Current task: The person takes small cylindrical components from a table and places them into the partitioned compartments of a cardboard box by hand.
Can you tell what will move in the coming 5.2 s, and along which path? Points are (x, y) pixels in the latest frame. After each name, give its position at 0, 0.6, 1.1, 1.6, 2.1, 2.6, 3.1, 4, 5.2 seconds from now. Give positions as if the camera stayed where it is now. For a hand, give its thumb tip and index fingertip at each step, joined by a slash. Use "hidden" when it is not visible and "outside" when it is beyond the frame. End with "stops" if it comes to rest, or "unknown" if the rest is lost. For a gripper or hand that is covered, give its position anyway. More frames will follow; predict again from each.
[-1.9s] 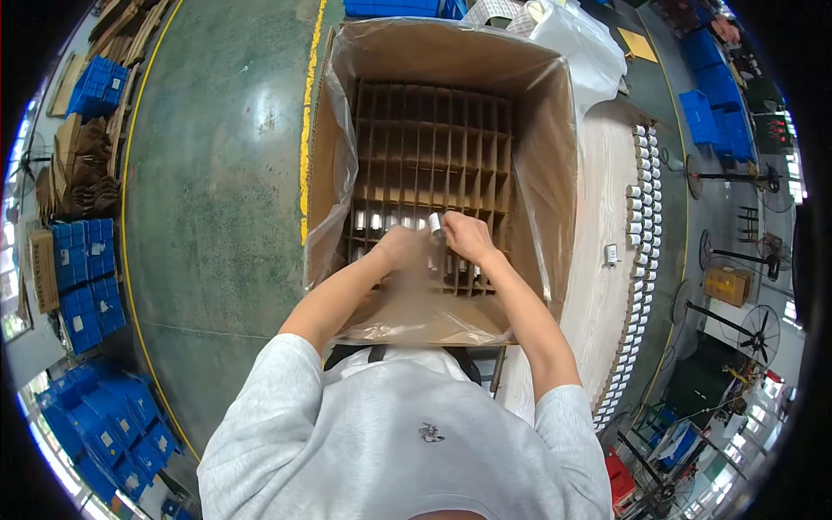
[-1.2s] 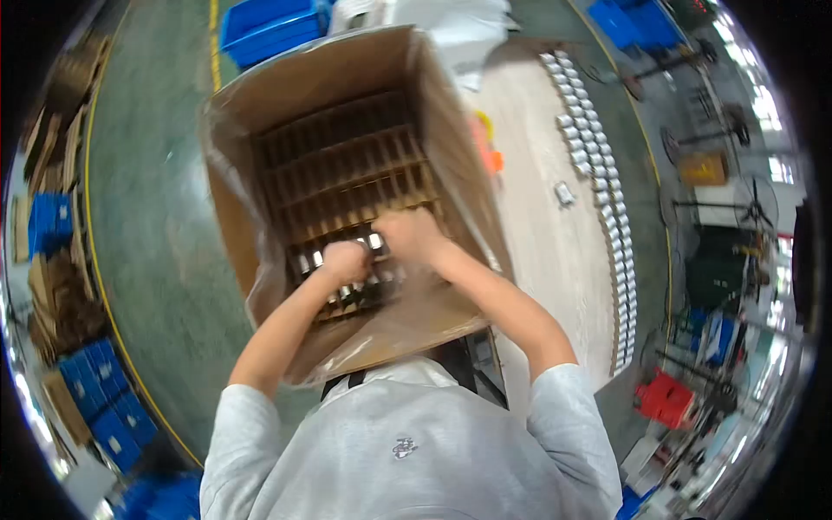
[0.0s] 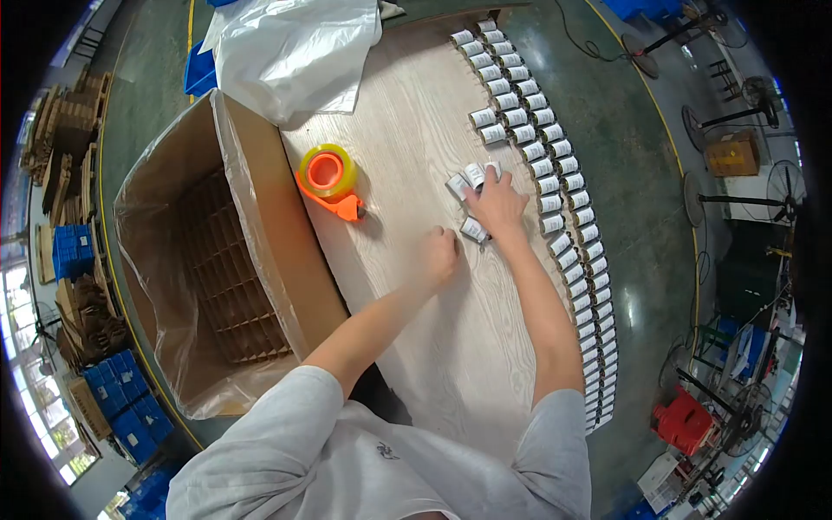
white-labelled metal cylinder: (473, 230) (459, 216) (262, 207) (255, 299) (257, 291) (267, 291) (276, 291) stops
white-labelled metal cylinder: (474, 175) (476, 187) (473, 190) (279, 248) (204, 302) (233, 293) (275, 290) hidden hidden
white-labelled metal cylinder: (459, 187) (454, 181) (454, 181) (454, 181) (454, 181) (454, 181) (454, 181) (454, 181) (268, 295)
white-labelled metal cylinder: (493, 172) (494, 176) (494, 176) (494, 176) (494, 176) (494, 176) (494, 176) (494, 176) (412, 210)
left hand: (461, 252)/(447, 244) (458, 242)/(451, 241) (253, 236)/(248, 227) (250, 309)/(250, 303) (251, 296)/(252, 293) (279, 308)/(280, 307) (270, 330)/(268, 323) (388, 193)/(391, 180) (258, 307)/(257, 301)
right hand: (473, 194)/(492, 174) (489, 206)/(491, 204) (481, 196)/(484, 195) (306, 261)/(308, 254) (219, 314)/(219, 308) (241, 298)/(243, 292) (282, 293)/(281, 292) (510, 202)/(514, 178) (430, 219)/(433, 214)

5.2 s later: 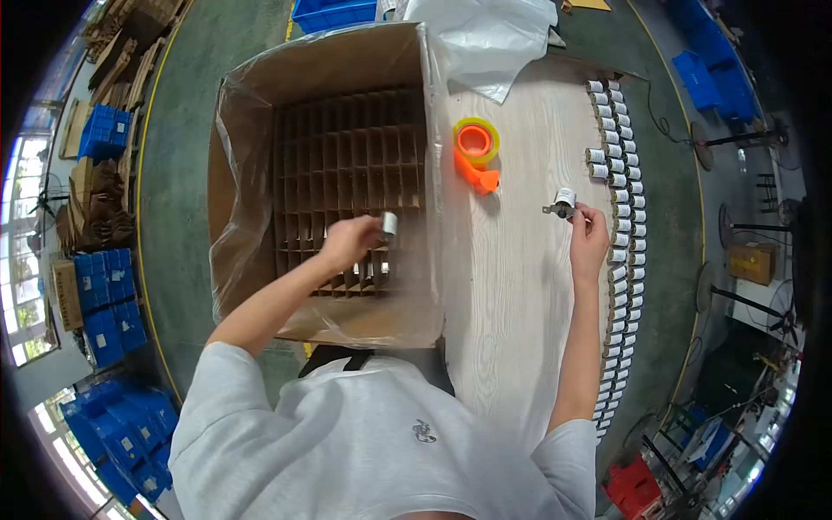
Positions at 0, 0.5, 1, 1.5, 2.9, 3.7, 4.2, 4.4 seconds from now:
white-labelled metal cylinder: (564, 201) (485, 194) (388, 213) (401, 226) hidden hidden hidden hidden
left hand: (374, 234)/(375, 228) (389, 240)/(392, 238) (389, 256)/(396, 246) (382, 255)/(379, 250) (376, 247)/(376, 243) (557, 325)/(561, 327) (538, 387)/(540, 386) (518, 389)/(519, 388)
right hand: (579, 213)/(579, 210) (503, 216)/(505, 212) (397, 213)/(397, 211) (408, 223)/(408, 221) (489, 298)/(494, 284) (574, 421)/(595, 421) (564, 433)/(578, 440) (538, 438)/(544, 442)

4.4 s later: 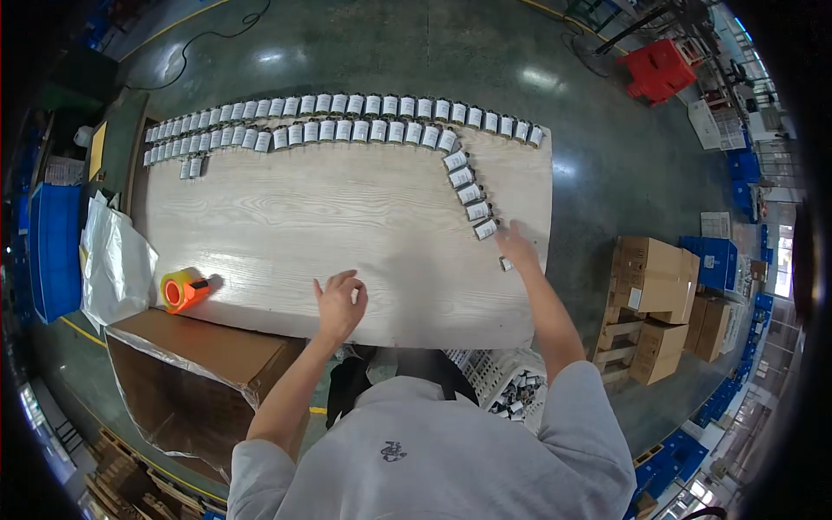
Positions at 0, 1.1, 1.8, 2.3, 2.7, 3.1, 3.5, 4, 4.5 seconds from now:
white-labelled metal cylinder: (506, 263) (408, 254) (159, 350) (202, 433) (218, 434) hidden hidden hidden (223, 432)
white-labelled metal cylinder: (486, 229) (486, 229) (405, 266) (319, 250) (165, 332) (166, 373) (185, 414) (201, 406) (221, 419)
white-labelled metal cylinder: (477, 211) (448, 245) (441, 250) stops
white-labelled metal cylinder: (469, 194) (451, 227) (448, 235) stops
white-labelled metal cylinder: (462, 177) (464, 212) (457, 221) hidden hidden hidden hidden hidden hidden
left hand: (361, 292)/(360, 290) (395, 279)/(394, 276) (181, 370)/(176, 367) (204, 435)/(203, 432) (219, 439)/(220, 435) (220, 429)/(222, 427) (212, 436)/(222, 436) (233, 421)/(235, 420) (246, 432)/(237, 426)
right hand: (494, 233)/(513, 219) (449, 232)/(477, 200) (411, 275)/(408, 268) (315, 268)/(319, 265) (163, 349)/(160, 346) (164, 388)/(162, 387) (180, 423)/(178, 421) (195, 412)/(194, 409) (216, 422)/(213, 420)

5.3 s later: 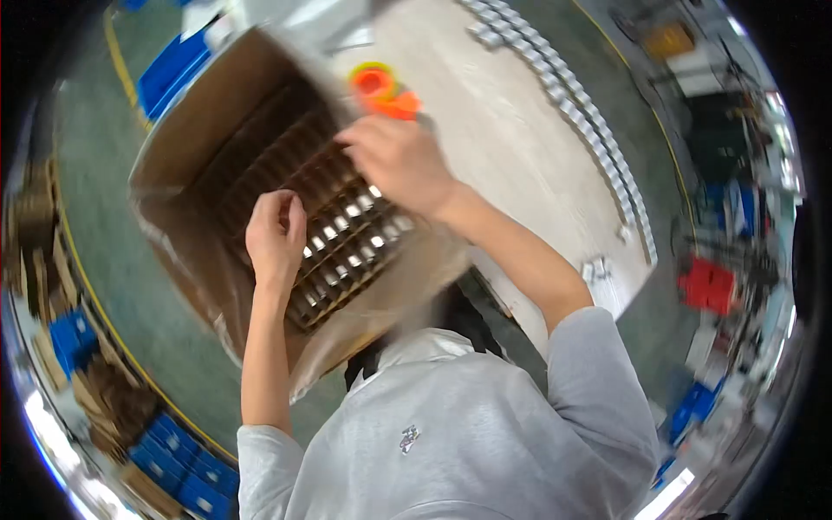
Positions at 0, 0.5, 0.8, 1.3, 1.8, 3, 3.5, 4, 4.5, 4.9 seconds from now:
white-labelled metal cylinder: (588, 272) (587, 272) (577, 250) (574, 239) (454, 116) (263, 230) (270, 232) stops
white-labelled metal cylinder: (599, 268) (596, 266) (586, 257) stops
white-labelled metal cylinder: hidden (612, 264) (603, 263) (595, 280) (595, 278) (296, 188) (250, 232) hidden hidden hidden
left hand: (296, 203)/(293, 198) (565, 287)/(562, 284) (558, 271)/(563, 254) (565, 243)/(566, 241) (452, 151)/(454, 144) (271, 242)/(271, 240) (274, 267)/(275, 259) (274, 266)/(277, 261) (284, 199)/(283, 193) (559, 203)/(567, 199)
right hand: (356, 154)/(348, 144) (594, 284)/(604, 254) (574, 265)/(598, 250) (589, 291)/(601, 278) (595, 288)/(595, 288) (341, 177)/(334, 174) (260, 222)/(258, 219) (280, 223)/(284, 224) (343, 164)/(336, 150) (617, 231)/(617, 207)

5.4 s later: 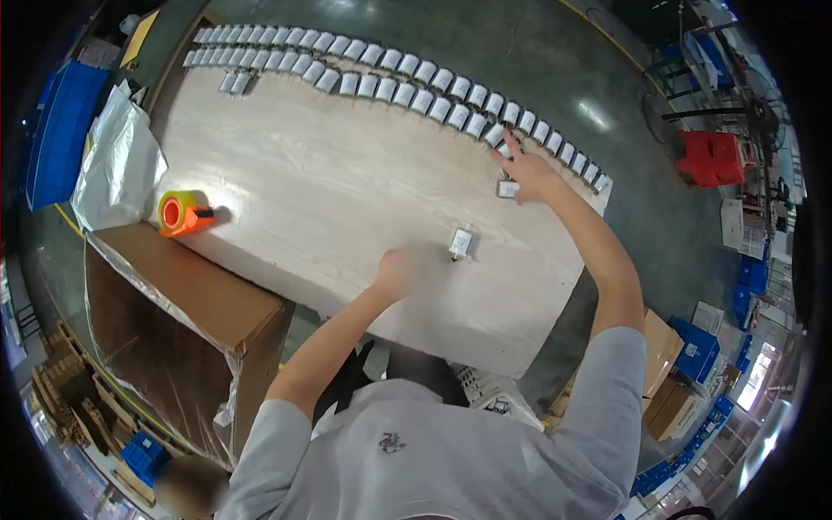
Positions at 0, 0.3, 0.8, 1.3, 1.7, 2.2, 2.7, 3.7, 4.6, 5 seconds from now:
white-labelled metal cylinder: (460, 243) (460, 243) (385, 266) (145, 338) (178, 341) (185, 335) (193, 330) stops
white-labelled metal cylinder: (507, 190) (460, 195) (442, 204) (442, 204) (442, 204) hidden hidden hidden (333, 227) (142, 334)
white-labelled metal cylinder: (504, 149) (476, 195) (466, 212) (466, 212) (466, 212) hidden hidden hidden (464, 225) (280, 199)
white-labelled metal cylinder: (494, 134) (499, 184) (487, 201) (466, 193) (189, 259) (133, 359) (172, 338) hidden hidden hidden
left hand: (424, 269)/(425, 258) (442, 260)/(444, 244) (375, 286)/(377, 280) (149, 349)/(147, 345) (178, 349)/(178, 344) (197, 335)/(199, 333) (203, 358)/(203, 353) (193, 277)/(185, 270) (326, 243)/(324, 237) (147, 344)/(144, 341)
right hand: (526, 198)/(494, 156) (460, 212)/(486, 174) (509, 207)/(503, 202) (487, 190)/(488, 178) (209, 252)/(208, 246) (143, 350)/(140, 347) (176, 328)/(176, 326) (410, 189)/(403, 173) (470, 231)/(472, 226) (285, 206)/(280, 198)

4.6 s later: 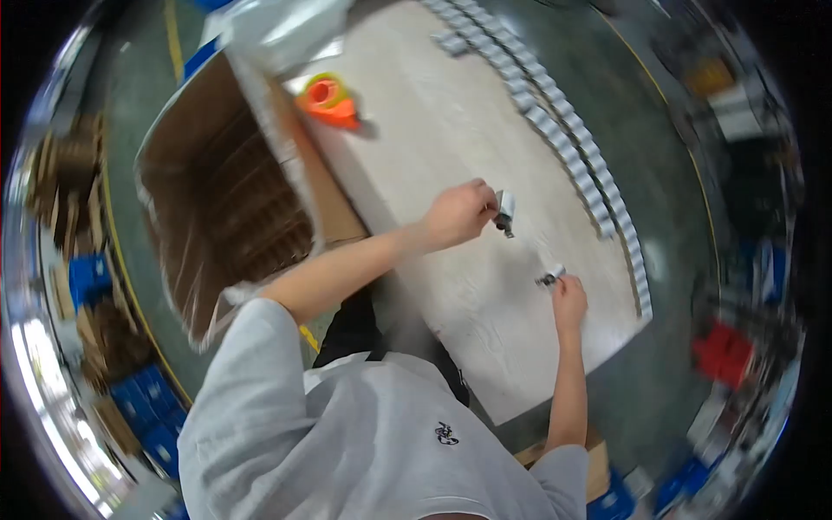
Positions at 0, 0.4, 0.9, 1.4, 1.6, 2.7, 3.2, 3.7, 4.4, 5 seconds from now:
white-labelled metal cylinder: (503, 209) (220, 164) (256, 180) (258, 185) (258, 185) hidden hidden hidden hidden hidden
white-labelled metal cylinder: (553, 276) (477, 159) (290, 133) (246, 166) (263, 176) hidden hidden hidden hidden hidden
white-labelled metal cylinder: (606, 229) (606, 229) (606, 229) (606, 229) (606, 229) (606, 229) (565, 217) (515, 205) (357, 114) (270, 163)
white-labelled metal cylinder: (600, 212) (600, 212) (600, 212) (600, 212) (600, 212) (600, 212) (570, 207) (535, 202) (505, 208) (505, 208)
white-labelled metal cylinder: (593, 197) (593, 197) (593, 197) (593, 197) (593, 197) (593, 197) (592, 197) (543, 211) (545, 225) (407, 125)
left hand: (488, 216)/(489, 211) (216, 176)/(214, 172) (253, 188)/(255, 186) (266, 202)/(266, 200) (258, 213)/(257, 212) (244, 137)/(245, 135) (429, 145)/(429, 142) (483, 225)/(479, 217) (336, 141)/(336, 131) (267, 168)/(268, 165)
right hand: (559, 282)/(561, 279) (493, 168)/(490, 160) (288, 137)/(284, 133) (238, 162)/(242, 160) (256, 170)/(257, 169) (524, 177)/(519, 151) (601, 222)/(580, 202) (505, 217)/(538, 194) (550, 228)/(553, 225) (425, 135)/(425, 131)

